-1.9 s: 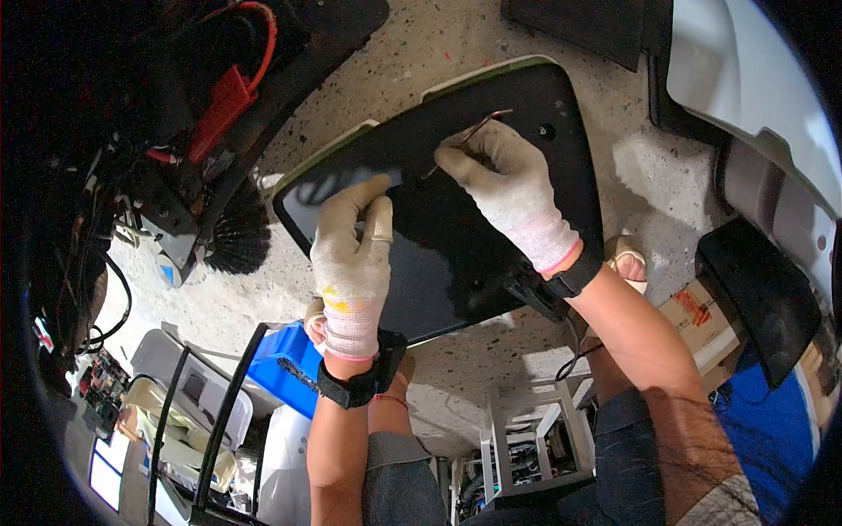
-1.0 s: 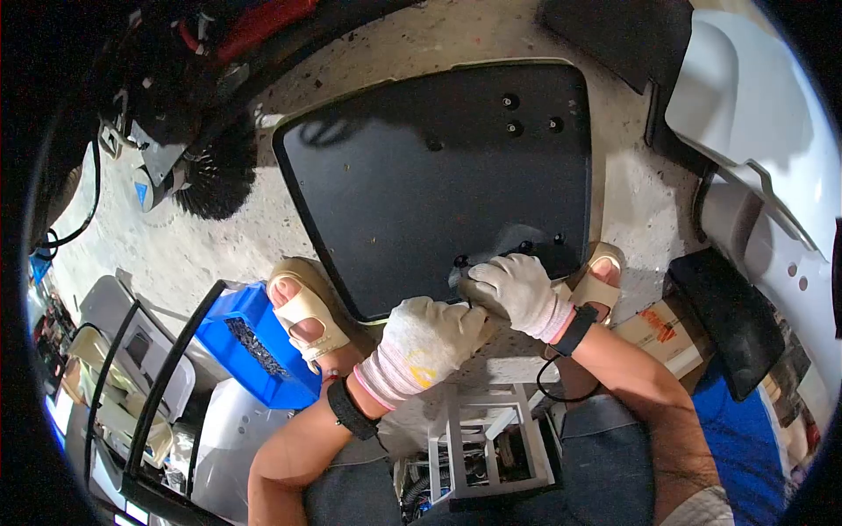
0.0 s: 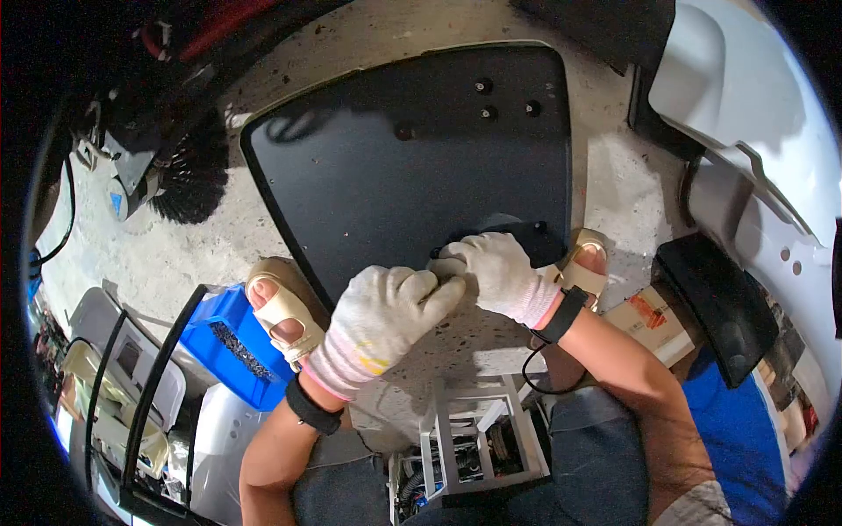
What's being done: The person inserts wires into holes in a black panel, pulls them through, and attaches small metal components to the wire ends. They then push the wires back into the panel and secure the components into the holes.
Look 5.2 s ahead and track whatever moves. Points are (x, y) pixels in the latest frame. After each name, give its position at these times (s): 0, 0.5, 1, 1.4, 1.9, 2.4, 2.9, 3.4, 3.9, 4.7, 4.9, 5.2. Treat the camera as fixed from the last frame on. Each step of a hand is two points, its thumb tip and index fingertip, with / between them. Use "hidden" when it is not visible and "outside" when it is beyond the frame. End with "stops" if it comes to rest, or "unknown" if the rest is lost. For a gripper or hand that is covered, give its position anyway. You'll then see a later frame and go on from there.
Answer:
L-shaped metal hex key: (450, 267) (448, 268) (448, 278) (444, 283) (444, 285) (449, 246) (449, 271) (455, 262) (453, 266) (438, 278) stops
left hand: (431, 303)/(446, 283) (432, 312)/(423, 309) (455, 317)/(450, 335) (455, 314)/(421, 323) (457, 319)/(429, 315) (438, 288)/(442, 316) (447, 281)/(472, 296) (455, 289)/(478, 308) (452, 289)/(473, 313) (424, 318)/(418, 317) (430, 321)/(429, 312) (419, 319)/(408, 321)
right hand: (443, 269)/(448, 264) (454, 264)/(452, 257) (434, 272)/(438, 289) (434, 277)/(437, 296) (426, 272)/(439, 296) (456, 249)/(463, 239) (455, 267)/(444, 264) (441, 274)/(468, 288) (435, 273)/(457, 292) (427, 266)/(439, 286) (433, 264)/(442, 288) (440, 264)/(446, 284)

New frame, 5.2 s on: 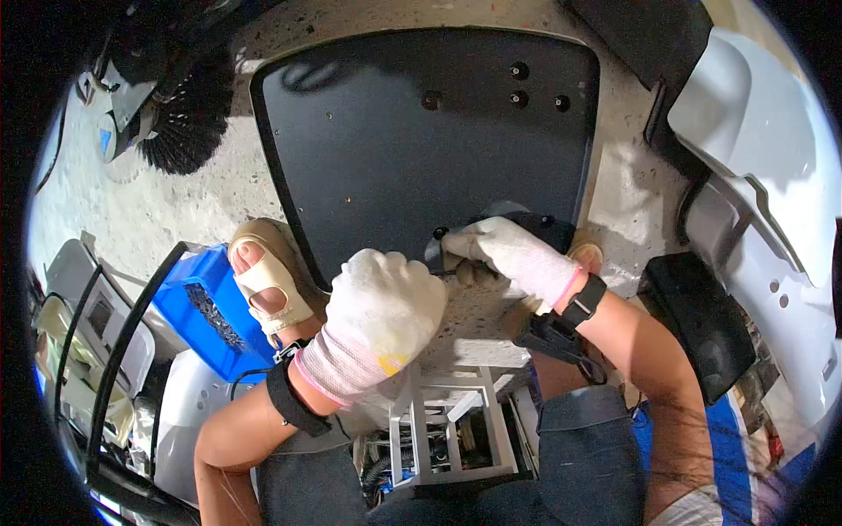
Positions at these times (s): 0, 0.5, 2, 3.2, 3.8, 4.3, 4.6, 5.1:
L-shaped metal hex key: (445, 258) (449, 255) (457, 258) (462, 250) (457, 252) (455, 254) (457, 258) (467, 247)
left hand: (420, 300)/(408, 301) (467, 289)/(479, 318) (441, 249)/(439, 243) (448, 255)/(448, 245) (450, 255)/(449, 242) (449, 255)/(450, 243) (448, 250)/(448, 242) (449, 248)/(448, 238)
right hand: (447, 244)/(448, 267) (446, 262)/(448, 282) (453, 287)/(481, 298) (455, 283)/(467, 281) (446, 274)/(471, 272) (465, 287)/(455, 266) (439, 288)/(450, 294) (477, 273)/(485, 272)

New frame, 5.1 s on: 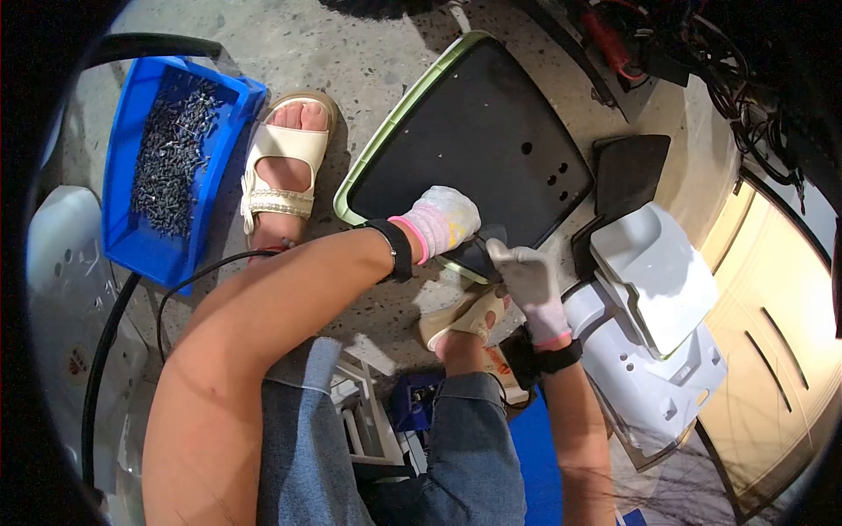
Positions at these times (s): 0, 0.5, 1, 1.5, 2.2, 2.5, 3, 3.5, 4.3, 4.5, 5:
L-shaped metal hex key: (484, 241) (483, 240) (483, 242) (481, 241) (482, 240) (489, 250) (485, 246) (472, 236) (516, 259) (512, 260) (505, 262)
left hand: (461, 236)/(457, 229) (459, 232)/(458, 228) (458, 232)/(458, 228) (460, 229)/(458, 225) (457, 230)/(457, 226) (457, 229)/(456, 225) (457, 228)/(458, 225) (457, 182)/(470, 174) (463, 207)/(472, 200) (462, 227)/(499, 207) (453, 237)/(499, 201)
right hand: (498, 258)/(494, 261) (487, 253)/(489, 258) (493, 264)/(496, 263) (484, 258)/(486, 256) (478, 260)/(489, 258) (486, 264)/(481, 259) (488, 270)/(486, 264) (480, 267)/(478, 242) (530, 274)/(531, 256) (520, 281)/(520, 264) (511, 281)/(508, 266)

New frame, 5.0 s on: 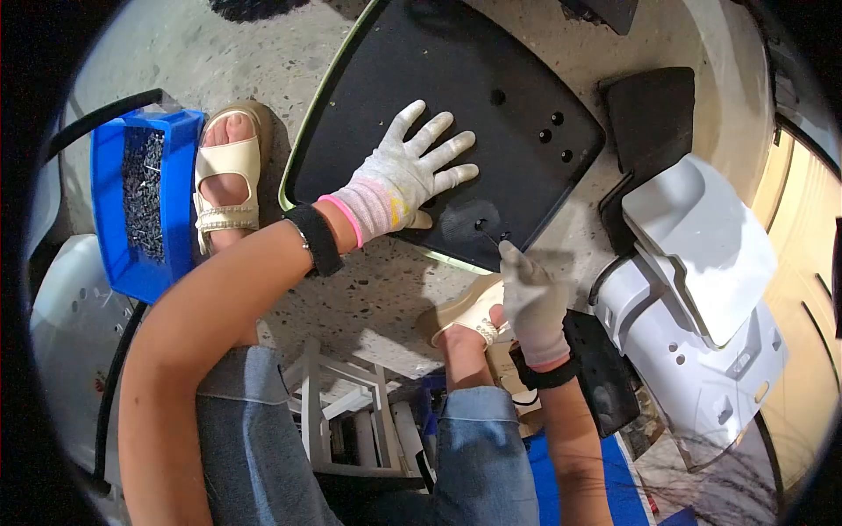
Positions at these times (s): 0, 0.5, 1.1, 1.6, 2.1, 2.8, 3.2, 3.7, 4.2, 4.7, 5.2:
L-shaped metal hex key: (497, 243) (502, 239) (502, 241) (498, 241) (493, 250) (497, 252) (485, 249) (476, 252) (473, 252) (461, 247) (474, 252)
left hand: (424, 221)/(473, 168) (425, 222)/(475, 168) (426, 223)/(474, 169) (425, 222)/(474, 169) (494, 236)/(490, 225) (482, 288)/(483, 270) (485, 252)/(463, 250) (528, 265)/(488, 260) unknown
right hand: (508, 266)/(501, 248) (512, 268)/(511, 251) (506, 277)/(507, 254) (508, 273)/(499, 252) (498, 263)/(504, 261) (505, 254)/(481, 249) (500, 247)/(475, 253) (484, 245)/(474, 254) (481, 242)/(471, 248) (468, 238)/(455, 255) (472, 239)/(460, 250)

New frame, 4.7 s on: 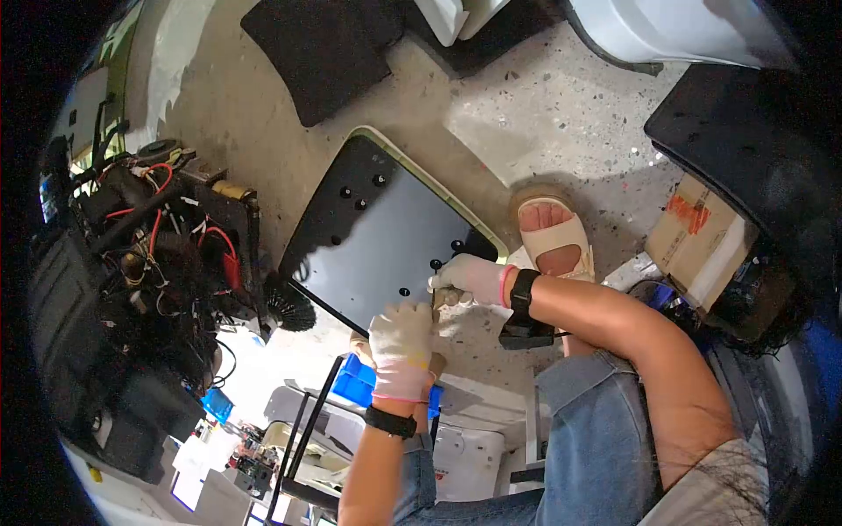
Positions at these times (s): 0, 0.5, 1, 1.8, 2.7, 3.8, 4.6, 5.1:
left hand: (430, 315)/(415, 312) (440, 305)/(443, 316) (423, 306)/(428, 308) (431, 306)/(426, 310) (428, 301)/(443, 308) (419, 303)/(419, 315) (438, 309)/(426, 316) (422, 309)/(411, 313)

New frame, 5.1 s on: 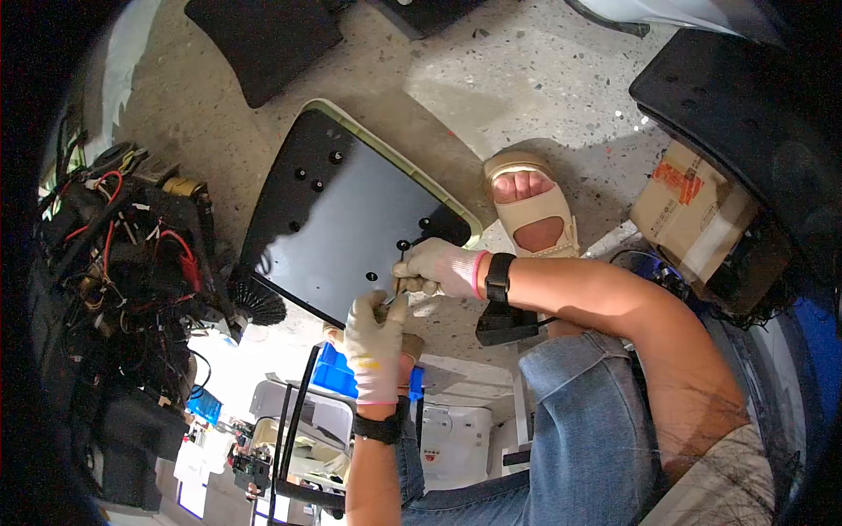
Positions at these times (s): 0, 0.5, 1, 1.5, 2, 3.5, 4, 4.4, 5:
L-shaped metal hex key: (399, 276) (402, 275) (402, 276) (402, 274) (402, 273) (405, 274) (406, 275) (418, 257) (421, 250)
left hand: (391, 296)/(380, 300) (399, 293)/(418, 301) (400, 288)/(395, 298) (400, 297)/(397, 309) (410, 299)/(396, 310) (396, 292)/(394, 285) (418, 295)/(405, 284) (415, 286)/(406, 287) (415, 280)/(404, 284)
right hand: (391, 274)/(401, 286) (392, 271)/(396, 285) (392, 271)/(401, 284) (387, 273)/(402, 290) (385, 264)/(399, 284) (394, 270)/(401, 283) (396, 269)/(404, 283) (412, 245)/(411, 259) (416, 235)/(413, 253)

